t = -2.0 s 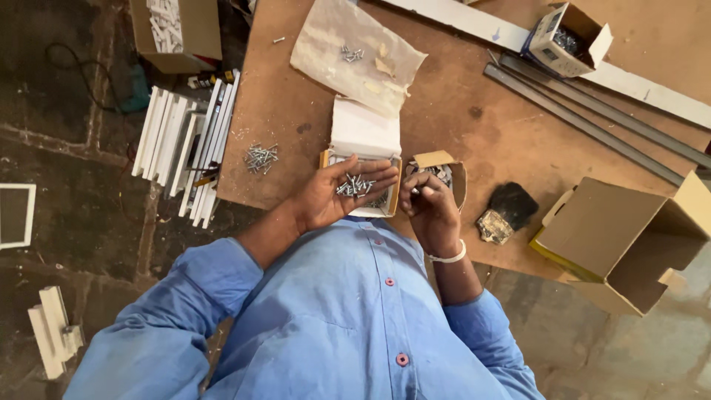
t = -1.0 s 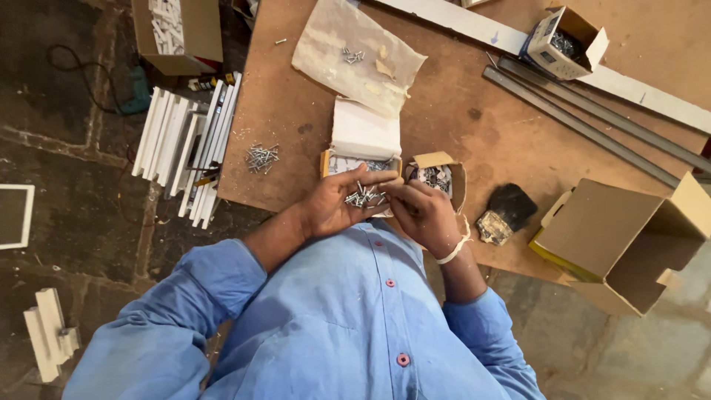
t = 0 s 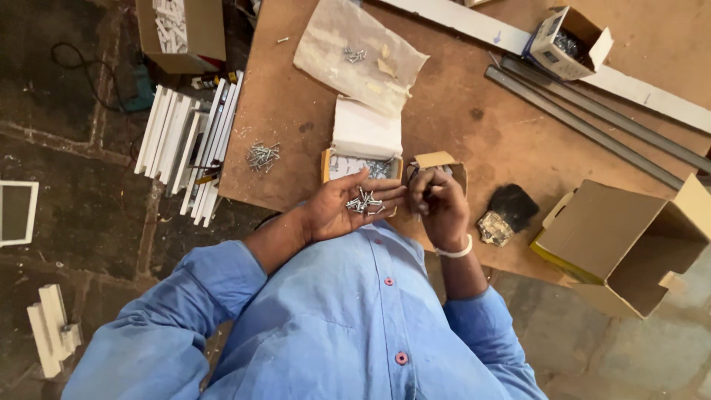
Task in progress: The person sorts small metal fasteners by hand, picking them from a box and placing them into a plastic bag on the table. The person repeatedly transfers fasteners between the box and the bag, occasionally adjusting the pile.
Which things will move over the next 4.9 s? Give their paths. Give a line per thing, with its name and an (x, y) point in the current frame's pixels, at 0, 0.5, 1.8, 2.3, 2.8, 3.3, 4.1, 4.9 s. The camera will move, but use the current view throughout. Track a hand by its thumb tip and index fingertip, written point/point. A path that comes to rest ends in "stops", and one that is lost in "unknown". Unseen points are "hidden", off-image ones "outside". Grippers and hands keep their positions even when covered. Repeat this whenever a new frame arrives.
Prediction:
right hand: (428, 189)/(416, 190) (376, 207)/(382, 201) (443, 193)/(440, 193) (462, 202)/(465, 202) (408, 203)/(408, 190) (402, 196)/(403, 189) (390, 212)/(392, 203) (372, 211)/(380, 201)

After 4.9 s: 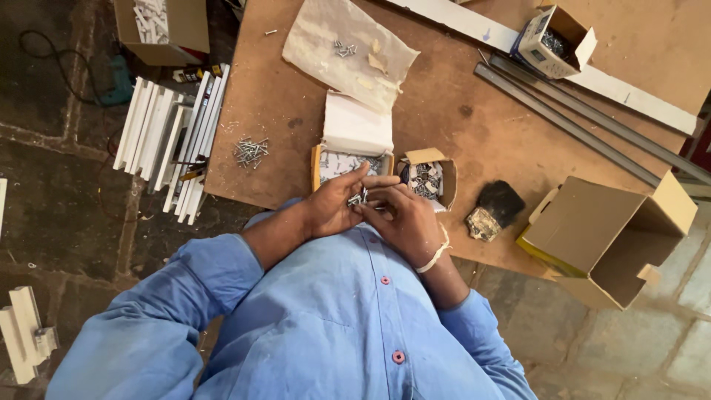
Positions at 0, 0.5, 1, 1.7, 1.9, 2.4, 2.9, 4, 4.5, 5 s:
left hand: (364, 162)/(399, 181) (362, 162)/(395, 181) (361, 159)/(400, 185) (360, 154)/(406, 186) (365, 154)/(410, 188) (356, 150)/(403, 181) stops
right hand: (364, 209)/(371, 198) (396, 196)/(394, 195) (382, 204)/(387, 192) (409, 206)/(414, 193) (381, 210)/(385, 200) (439, 196)/(441, 199) (399, 201)/(401, 189) (374, 208)/(376, 199) (442, 204)/(442, 204) (389, 215)/(395, 199)

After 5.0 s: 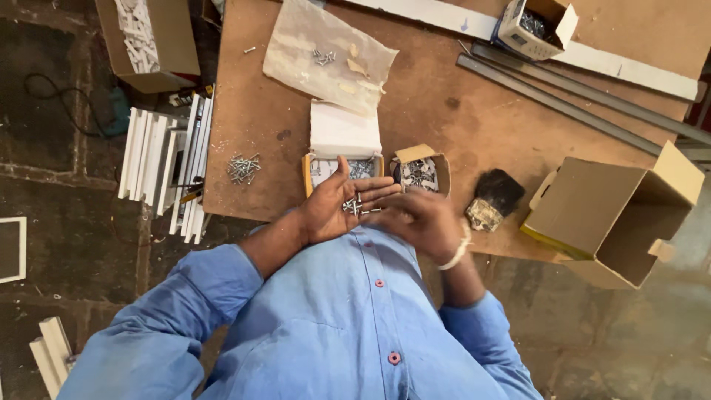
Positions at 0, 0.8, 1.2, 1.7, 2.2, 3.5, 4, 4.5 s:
left hand: (338, 156)/(391, 181) (338, 156)/(393, 180) (340, 156)/(393, 181) (341, 153)/(398, 183) (343, 152)/(399, 177) (340, 152)/(391, 162) stops
right hand: (381, 216)/(385, 200) (400, 207)/(404, 196) (390, 207)/(395, 198) (388, 218)/(388, 209) (372, 222)/(377, 207) (381, 201)/(378, 192) (379, 202)/(373, 196) (385, 202)/(378, 197)

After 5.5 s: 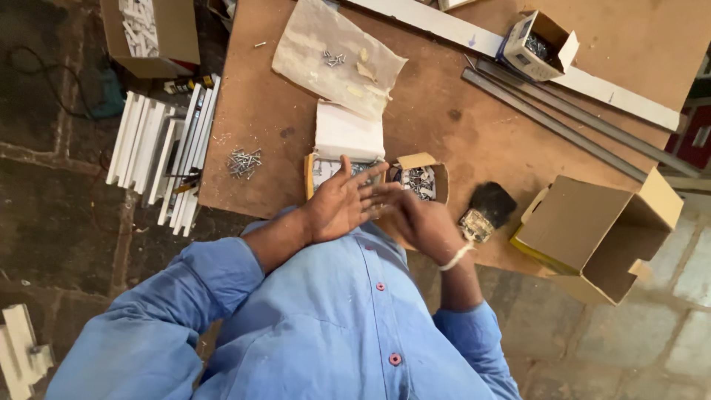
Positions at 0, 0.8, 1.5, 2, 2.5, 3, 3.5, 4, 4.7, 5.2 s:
handful of small silver screws: hidden hidden hidden hidden hidden (348, 187) (351, 195) (346, 198) (352, 196) (354, 201)
left hand: (343, 158)/(388, 168) (325, 159)/(338, 155) (329, 172)/(342, 167) (318, 170)/(327, 163) (314, 166)/(328, 163) (330, 155)/(358, 166) (353, 166)/(379, 177) (352, 169)/(381, 179) (351, 158)/(390, 173) (352, 162)/(391, 178)
right hand: (393, 210)/(397, 199) (392, 150)/(392, 145) (363, 57)/(354, 52) (375, 144)/(365, 136) (354, 193)/(345, 188) (352, 190)/(347, 177) (389, 178)/(376, 173) (391, 192)/(390, 173) (383, 208)/(389, 193) (386, 211)/(388, 200)

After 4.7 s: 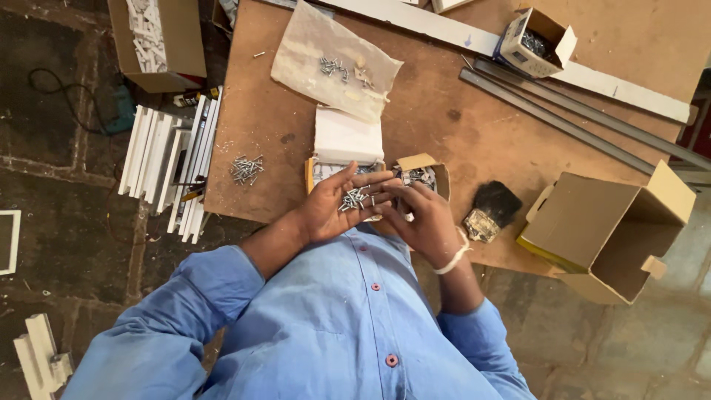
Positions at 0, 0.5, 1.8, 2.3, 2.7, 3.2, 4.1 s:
handful of small silver screws: (354, 199) (357, 204) (360, 210) stops
left hand: (352, 161)/(391, 175) (353, 165)/(392, 180) (360, 171)/(396, 190) stops
right hand: (385, 209)/(390, 194) (388, 212)/(390, 201) (433, 186)/(402, 193) (388, 214)/(385, 198) (389, 213)/(392, 209) (408, 200)/(399, 201) (367, 218)/(370, 204)

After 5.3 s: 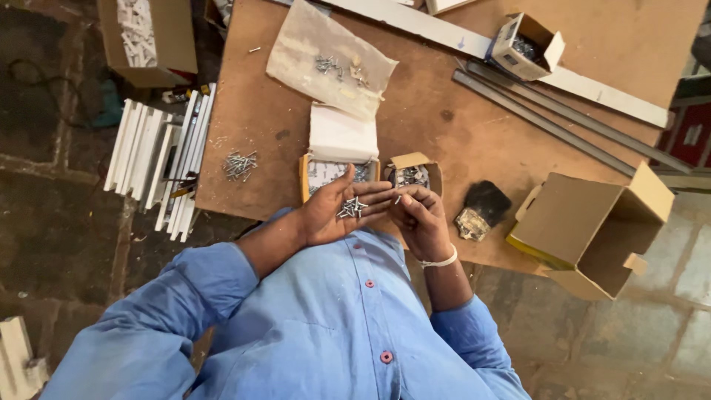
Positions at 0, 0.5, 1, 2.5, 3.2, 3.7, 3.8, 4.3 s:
right hand: (408, 197)/(398, 196) (373, 209)/(375, 198) (370, 217)/(374, 211) (358, 212)/(360, 200) (358, 218)/(357, 205) (381, 213)/(378, 199) (367, 213)/(366, 202) (386, 214)/(384, 205)

